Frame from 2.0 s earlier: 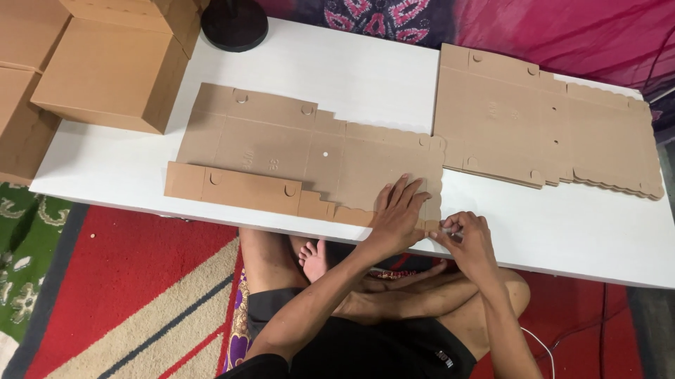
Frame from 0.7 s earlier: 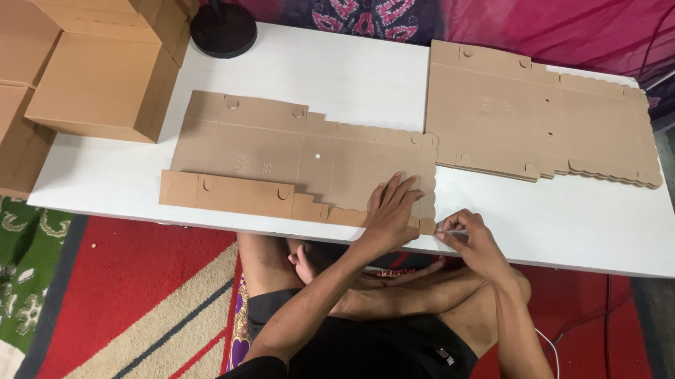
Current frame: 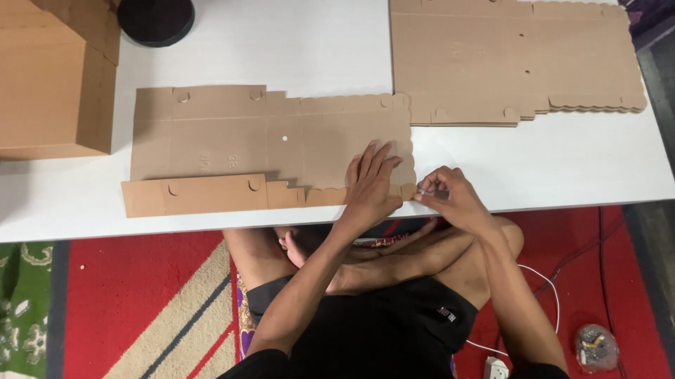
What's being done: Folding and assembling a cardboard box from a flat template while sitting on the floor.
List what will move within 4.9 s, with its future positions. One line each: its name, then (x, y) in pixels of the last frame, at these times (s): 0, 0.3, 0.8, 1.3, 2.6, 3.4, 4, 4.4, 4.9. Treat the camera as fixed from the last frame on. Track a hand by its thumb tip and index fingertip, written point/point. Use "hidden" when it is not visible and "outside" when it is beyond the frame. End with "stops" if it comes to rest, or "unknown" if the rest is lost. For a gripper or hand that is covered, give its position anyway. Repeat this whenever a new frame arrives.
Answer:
left hand: (394, 200)/(398, 159) (402, 199)/(396, 159) (406, 194)/(398, 155) (401, 193)/(400, 158) (390, 187)/(397, 159) (318, 204)/(317, 190) (318, 201)/(313, 192) (317, 204)/(312, 195) (327, 199)/(337, 191)
right hand: (414, 199)/(424, 193) (415, 200)/(423, 193) (411, 201)/(422, 194) (415, 199)/(421, 194) (406, 198)/(418, 188) (346, 206)/(355, 202) (322, 208)/(335, 196) (382, 199)/(402, 183) (406, 191)/(428, 170)

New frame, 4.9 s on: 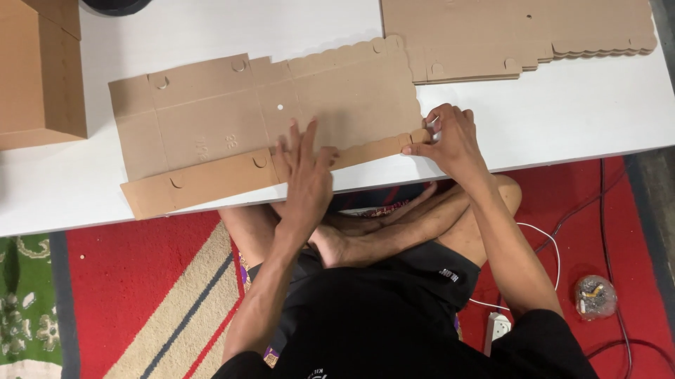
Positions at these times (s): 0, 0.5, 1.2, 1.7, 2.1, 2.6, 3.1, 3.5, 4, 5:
left hand: (323, 167)/(333, 157) (400, 145)/(393, 118) (404, 155)/(389, 124) (404, 155)/(387, 125) (402, 154)/(385, 123) (400, 158)/(386, 124) (407, 155)/(383, 120) (400, 159)/(377, 110) (404, 162)/(380, 109) (397, 163)/(382, 113)
right hand: (404, 151)/(426, 126) (414, 150)/(430, 131) (405, 154)/(425, 131) (423, 147)/(428, 134) (408, 153)/(419, 129) (403, 156)/(415, 137) (412, 157)/(416, 140) (404, 156)/(409, 141) (408, 162)/(423, 149) (424, 157)/(431, 146)

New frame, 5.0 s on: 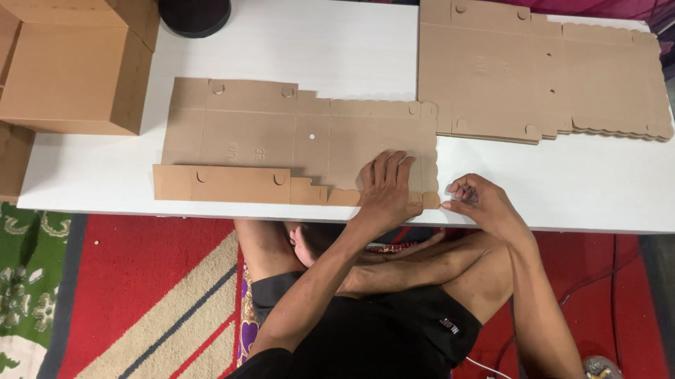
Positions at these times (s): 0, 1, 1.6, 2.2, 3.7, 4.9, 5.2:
right hand: (444, 206)/(451, 197) (439, 213)/(454, 205) (431, 210)/(452, 205) (437, 207)/(454, 204) (432, 207)/(449, 204) (427, 206)/(447, 204) (434, 210)/(449, 204)

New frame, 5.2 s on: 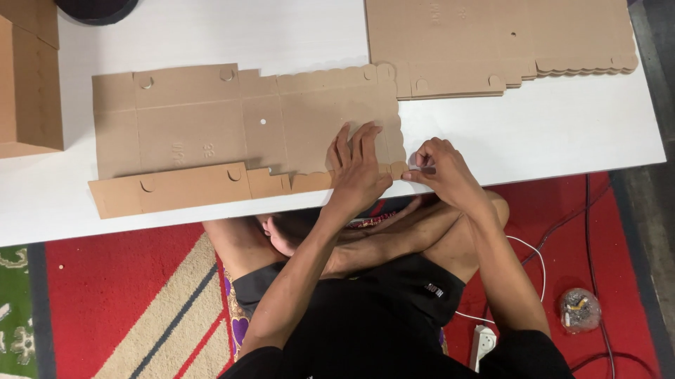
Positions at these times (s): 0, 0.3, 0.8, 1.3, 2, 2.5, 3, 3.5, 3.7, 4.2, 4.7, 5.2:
left hand: (386, 178)/(380, 129) (386, 178)/(380, 130) (387, 178)/(382, 132) (387, 178)/(382, 132) (389, 179)/(382, 134) (389, 178)/(380, 132) (386, 179)/(380, 134) (381, 168)/(374, 130) (318, 172)/(321, 160) (292, 193)/(291, 182) (289, 194)/(291, 188) (295, 183)/(307, 182)
right hand: (405, 178)/(420, 170) (397, 176)/(416, 169) (404, 177)/(418, 170) (401, 178)/(418, 170) (406, 178)/(421, 169) (404, 177)/(420, 170) (398, 176)/(415, 169) (400, 175)/(409, 170) (362, 185)/(369, 185) (300, 189)/(316, 179) (342, 185)/(358, 172) (384, 182)/(404, 162)

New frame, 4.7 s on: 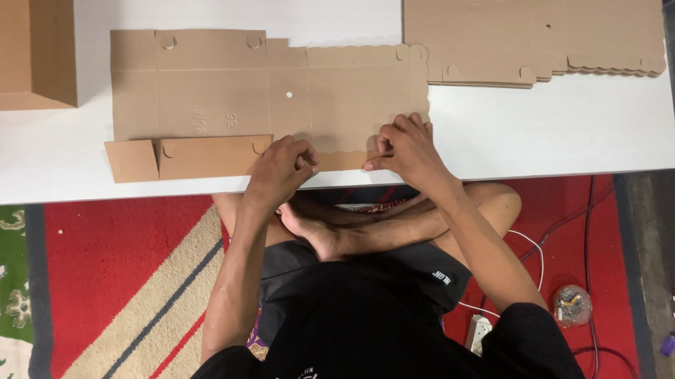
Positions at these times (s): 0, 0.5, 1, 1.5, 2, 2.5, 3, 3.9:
flat brown cardboard box template: (274, 104) (281, 105) (283, 106) (277, 105) (276, 106) (318, 73) (324, 64) (324, 82)
left hand: (312, 173)/(313, 168) (318, 163)/(330, 162) (407, 167)/(410, 161) (409, 167)/(412, 143) (398, 186)/(409, 166) (398, 178)/(410, 172) (327, 180)/(337, 169) (219, 30)/(190, 36)
right hand: (365, 169)/(384, 156) (409, 169)/(432, 150) (417, 164)/(438, 153) (450, 144)/(459, 135) (418, 88)/(446, 67) (443, 105)/(450, 95) (437, 108)/(434, 97) (406, 141)/(405, 129)

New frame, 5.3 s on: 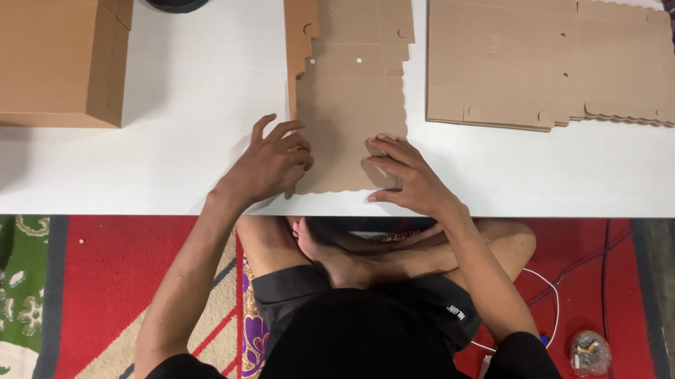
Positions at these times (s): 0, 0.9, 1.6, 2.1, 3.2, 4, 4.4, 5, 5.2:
flat brown cardboard box template: (348, 68) (341, 73) (337, 76) (342, 77) (340, 79) (338, 69) (335, 69) (329, 65) (328, 65)
left hand: (300, 170)/(305, 169) (297, 182)/(294, 173) (287, 184)/(288, 182) (290, 189)/(293, 184) (295, 190)/(298, 180) (300, 180)/(295, 167) (290, 186)/(293, 180) stops
right hand: (366, 198)/(366, 160) (340, 173)/(350, 167) (303, 190)/(316, 177) (356, 186)/(381, 173) (302, 189)/(312, 179) (364, 181)/(385, 170) (389, 179)/(405, 169) (294, 189)/(313, 168) (294, 188)/(311, 170)

